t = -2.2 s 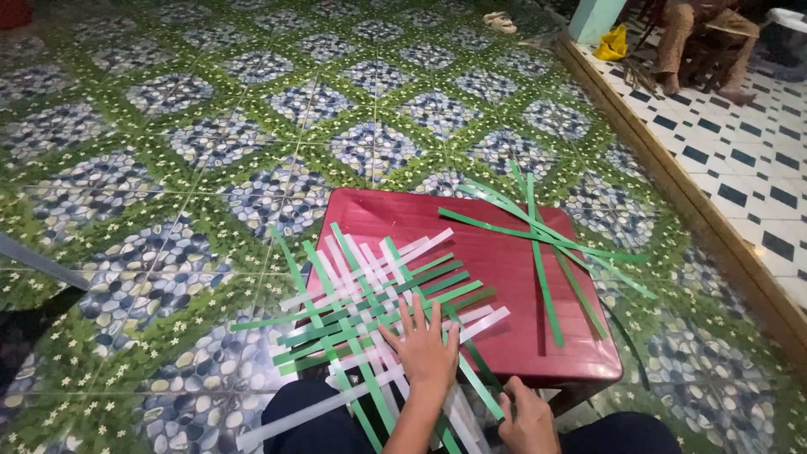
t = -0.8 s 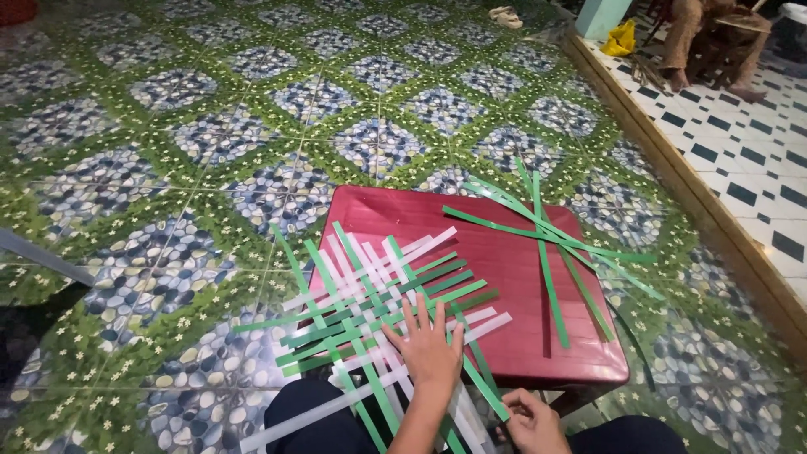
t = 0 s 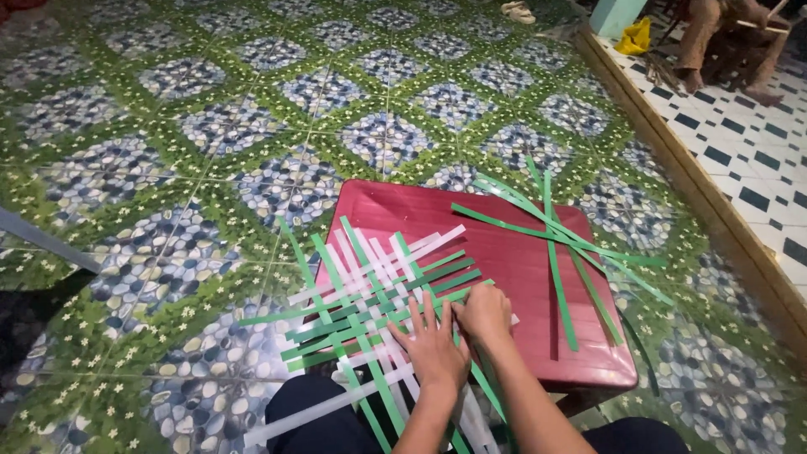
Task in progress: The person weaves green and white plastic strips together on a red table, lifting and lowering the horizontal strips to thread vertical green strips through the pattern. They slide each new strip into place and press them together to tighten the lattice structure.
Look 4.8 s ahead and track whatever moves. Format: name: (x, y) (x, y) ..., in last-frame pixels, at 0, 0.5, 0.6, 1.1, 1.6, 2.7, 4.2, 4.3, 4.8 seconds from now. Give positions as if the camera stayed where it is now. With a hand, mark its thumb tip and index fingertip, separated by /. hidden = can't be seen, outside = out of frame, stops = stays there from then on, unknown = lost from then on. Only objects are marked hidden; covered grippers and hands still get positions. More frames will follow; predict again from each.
dark green plastic strip: (487, 367) (489, 362) (490, 360) (494, 354) (494, 356) (506, 370) (511, 366) stops
left hand: (465, 334)/(446, 298) (467, 331)/(448, 298) (467, 330)/(447, 298) (467, 330)/(448, 297) (472, 327)/(451, 297) (472, 322)/(438, 292) (464, 296)/(435, 277) (460, 300)/(440, 278) (462, 305)/(431, 278)
right hand: (452, 303)/(471, 319) (462, 304)/(470, 313) (465, 302)/(470, 313) (468, 298)/(464, 316) (459, 291)/(467, 298) (451, 294)/(454, 279) (451, 294)/(447, 276) stops

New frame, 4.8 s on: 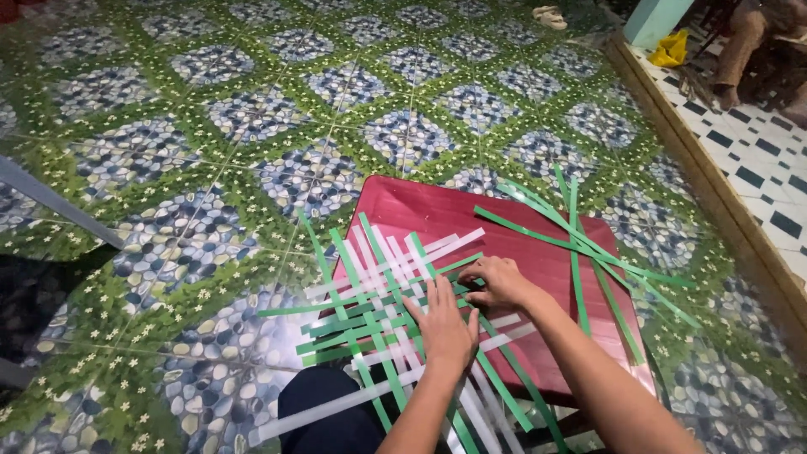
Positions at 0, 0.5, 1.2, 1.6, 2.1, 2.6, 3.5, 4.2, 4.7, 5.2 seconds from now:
dark green plastic strip: (525, 376) (523, 376) (524, 375) (521, 375) (520, 372) (504, 353) (498, 339) (503, 341) (507, 343) (511, 347)
left hand: (477, 311)/(447, 280) (477, 313)/(445, 284) (475, 313)/(445, 285) (475, 312)/(446, 283) (468, 325)/(447, 282) (479, 314)/(446, 280) stops
right hand: (465, 300)/(462, 281) (465, 302)/(458, 281) (467, 301)/(457, 283) (468, 303)/(461, 280) (456, 287)/(471, 275) (457, 296)/(465, 290) (453, 285)/(467, 294) (478, 280)/(478, 297) (459, 269)/(474, 281) (455, 270)/(457, 259)

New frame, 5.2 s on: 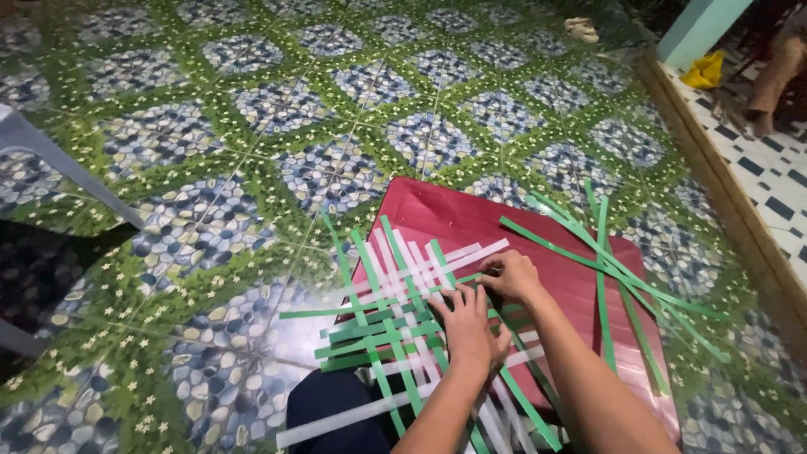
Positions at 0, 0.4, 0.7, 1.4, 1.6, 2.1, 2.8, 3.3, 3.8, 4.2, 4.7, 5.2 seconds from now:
dark green plastic strip: (531, 362) (534, 360) (529, 354) (531, 355) (529, 355) (527, 345) (500, 314) (515, 304) (518, 314) (522, 306) stops
left hand: (502, 329)/(479, 288) (497, 317)/(482, 283) (499, 315)/(482, 281) (499, 315)/(482, 282) (497, 318)/(482, 293) (495, 318)/(481, 311) (494, 319)/(480, 319) (500, 314)/(483, 286) (495, 317)/(481, 283) (497, 318)/(488, 293) stops
right hand: (479, 277)/(481, 266) (487, 280)/(485, 270) (491, 287)/(484, 273) (475, 271)/(485, 274) (470, 270)/(489, 278) (485, 267)/(489, 274) (469, 256)/(472, 262) (466, 258)/(463, 260) (470, 257)/(468, 251) (466, 258)/(464, 252) (468, 258)/(471, 253) (471, 249)/(478, 247)

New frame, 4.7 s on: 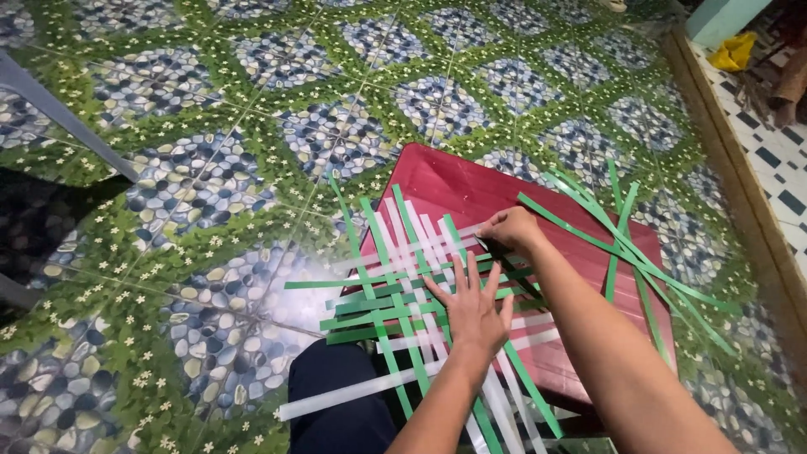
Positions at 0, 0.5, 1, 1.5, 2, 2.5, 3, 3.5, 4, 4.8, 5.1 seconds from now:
dark green plastic strip: (527, 289) (527, 286) (522, 314) (526, 330) (523, 324) (527, 323) (530, 325) (530, 324) (531, 323) (533, 318) (543, 314)
left hand: (509, 297)/(497, 264) (510, 299)/(498, 267) (510, 277)/(489, 249) (503, 277)/(483, 247) (501, 279)/(475, 246) (499, 277)/(472, 247) (499, 277)/(471, 247) (497, 277)/(470, 248) (495, 280)/(471, 248) (499, 277)/(464, 244) (498, 278)/(462, 242)
right hand: (477, 234)/(480, 229) (481, 225)/(487, 223) (484, 225)/(485, 224) (472, 228)/(478, 216) (471, 229)/(472, 218) (472, 229)/(475, 219) (473, 232)/(479, 216) (473, 231)/(474, 220) (473, 233)/(473, 221) (462, 245)/(470, 229) (462, 243)/(466, 226)

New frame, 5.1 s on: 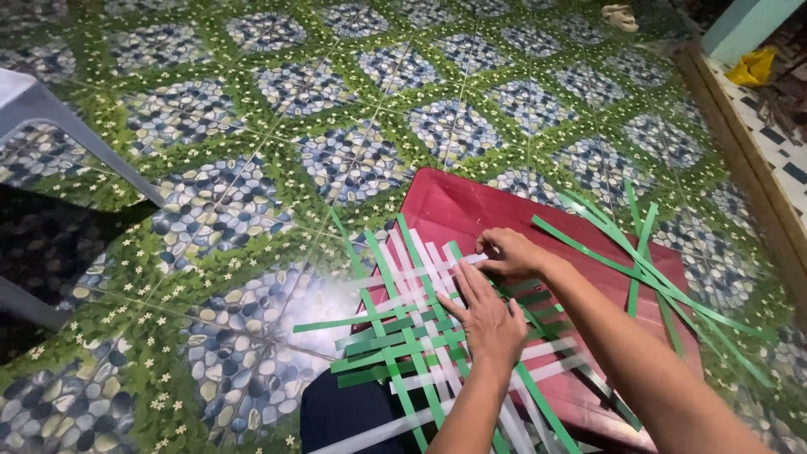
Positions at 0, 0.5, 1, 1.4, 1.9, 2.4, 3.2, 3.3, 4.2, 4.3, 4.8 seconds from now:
dark green plastic strip: (559, 346) (551, 336) (548, 333) (571, 340) (571, 340) (571, 340) (571, 340) (571, 340) (560, 357) stops
left hand: (512, 305)/(475, 268) (506, 309)/(459, 272) (504, 309)/(459, 268) (502, 304)/(473, 294) (479, 309)/(459, 286) (456, 326)/(445, 295) (455, 315)/(473, 268) (477, 297)/(463, 270) (477, 305)/(462, 273) stops
right hand: (476, 268)/(479, 251) (479, 265)/(465, 256) (484, 265)/(475, 266) (414, 270)/(408, 258) (415, 297)/(416, 275) (412, 328)/(418, 279) (476, 271)/(473, 252) (518, 304)/(511, 287) (558, 383)/(569, 365) (558, 389)/(565, 371) (567, 382)/(568, 367)

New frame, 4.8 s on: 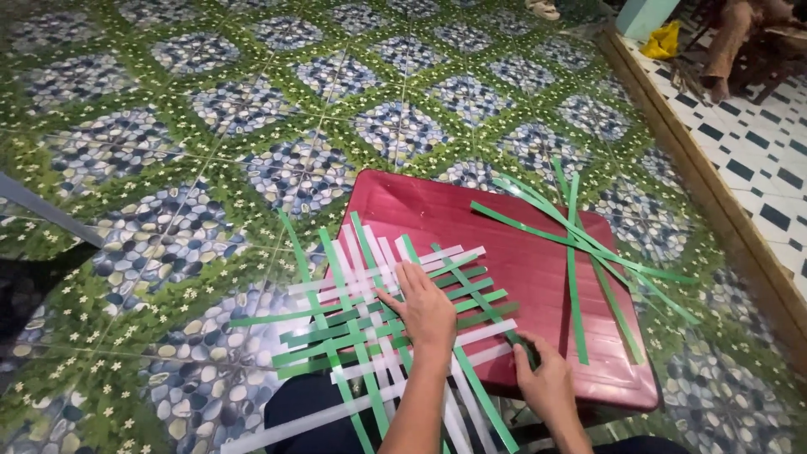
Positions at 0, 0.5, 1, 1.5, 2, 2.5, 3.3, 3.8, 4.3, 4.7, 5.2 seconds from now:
dark green plastic strip: (499, 323) (496, 319) (496, 317) (510, 313) (507, 320) (502, 321) (505, 324) (503, 311) (529, 359) (549, 398) (580, 386)
left hand: (430, 293)/(413, 263) (431, 291)/(412, 262) (433, 290)/(412, 261) (435, 289)/(413, 262) (435, 291)/(412, 262) (434, 290)/(411, 262) (434, 289)/(412, 262) (434, 290)/(415, 264) (437, 288)/(413, 261) (437, 288)/(413, 261) (433, 274)/(402, 247)
right hand: (517, 349)/(519, 336) (507, 329)/(512, 331) (508, 325)/(507, 332) (504, 326)/(514, 328) (501, 332)/(512, 336) (514, 332)/(511, 326) (521, 339)/(513, 325) (514, 336)/(514, 337) (544, 393)/(541, 364) (570, 445)/(563, 413) (591, 424)/(589, 396)

